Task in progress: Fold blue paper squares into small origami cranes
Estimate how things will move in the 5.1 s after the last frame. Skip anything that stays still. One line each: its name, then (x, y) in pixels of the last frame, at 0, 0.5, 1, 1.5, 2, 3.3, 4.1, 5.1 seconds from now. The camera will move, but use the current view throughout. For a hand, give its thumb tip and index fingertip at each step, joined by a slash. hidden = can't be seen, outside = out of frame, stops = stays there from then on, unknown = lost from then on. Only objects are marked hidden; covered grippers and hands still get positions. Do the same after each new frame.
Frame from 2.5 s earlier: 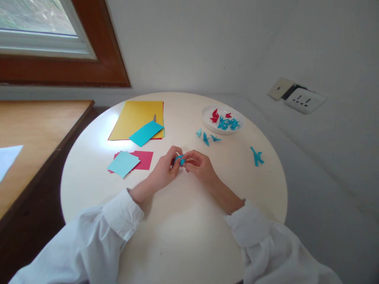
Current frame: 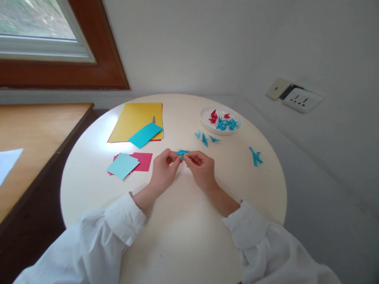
small folded blue paper: (182, 155) (181, 156) (181, 158) (183, 161) (185, 163) (186, 161) (184, 156) (183, 154)
left hand: (182, 157)/(178, 160) (184, 159)/(176, 152) (180, 157)/(179, 164) (185, 161)/(180, 169) (187, 160)/(181, 170) (187, 159)/(183, 170) (185, 158)/(182, 155) (186, 160)/(183, 158)
right hand: (184, 157)/(184, 158) (184, 159)/(189, 158) (183, 159)/(191, 155) (181, 158)/(188, 169) (187, 154)/(188, 171) (186, 155)/(189, 169) (187, 156)/(188, 156) (186, 157)/(185, 157)

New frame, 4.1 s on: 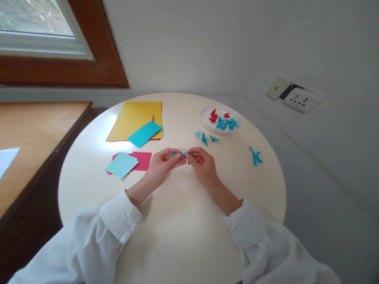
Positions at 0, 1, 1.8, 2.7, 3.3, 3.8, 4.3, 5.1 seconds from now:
left hand: (183, 156)/(181, 154) (184, 158)/(181, 156) (183, 156)/(180, 157) (180, 155)/(178, 157) (179, 154)/(176, 155) (181, 155)/(177, 154) (183, 155)/(178, 154) (183, 155)/(171, 153)

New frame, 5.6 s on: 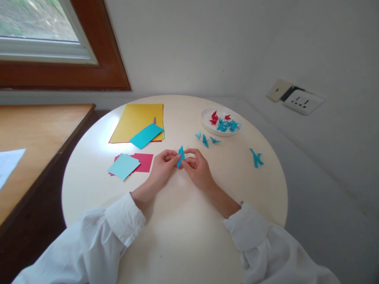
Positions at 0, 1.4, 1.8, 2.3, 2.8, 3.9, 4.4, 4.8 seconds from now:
right hand: (181, 162)/(184, 154) (187, 158)/(183, 152) (184, 158)/(183, 156) (185, 156)/(184, 157) (184, 156)/(184, 157) (184, 155)/(183, 157) (183, 155)/(186, 156) (182, 160)/(193, 157)

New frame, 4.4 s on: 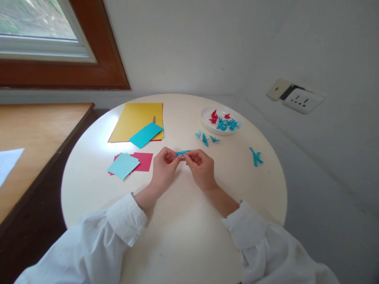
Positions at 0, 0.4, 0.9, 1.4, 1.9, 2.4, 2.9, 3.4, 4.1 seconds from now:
small folded blue paper: (182, 153) (185, 158) (182, 157) (185, 161) (186, 163) (186, 162) (186, 163) (185, 162) (185, 156)
left hand: (183, 156)/(175, 157) (182, 154)/(180, 158) (183, 156)/(181, 163) (185, 159)/(183, 169) (186, 161)/(183, 170) (186, 161)/(183, 170) (186, 161)/(185, 168) (186, 165)/(186, 162) (183, 157)/(182, 158)
right hand: (184, 155)/(187, 156) (183, 160)/(193, 157) (182, 158)/(190, 149) (186, 155)/(190, 168) (185, 155)/(191, 170) (185, 155)/(191, 168) (184, 157)/(190, 170) (186, 155)/(191, 168) (185, 159)/(188, 160)

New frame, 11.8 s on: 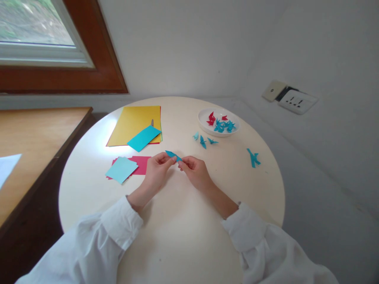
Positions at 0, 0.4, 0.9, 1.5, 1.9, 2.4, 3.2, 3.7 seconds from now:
small folded blue paper: (174, 156) (174, 157) (173, 157) (173, 157) (171, 155) (180, 163) stops
left hand: (178, 158)/(174, 163) (180, 158)/(176, 163) (179, 158)/(176, 162) (177, 157)/(175, 160) (174, 155)/(172, 157) (183, 163)/(175, 155) (183, 167)/(177, 157) (183, 163)/(179, 162)

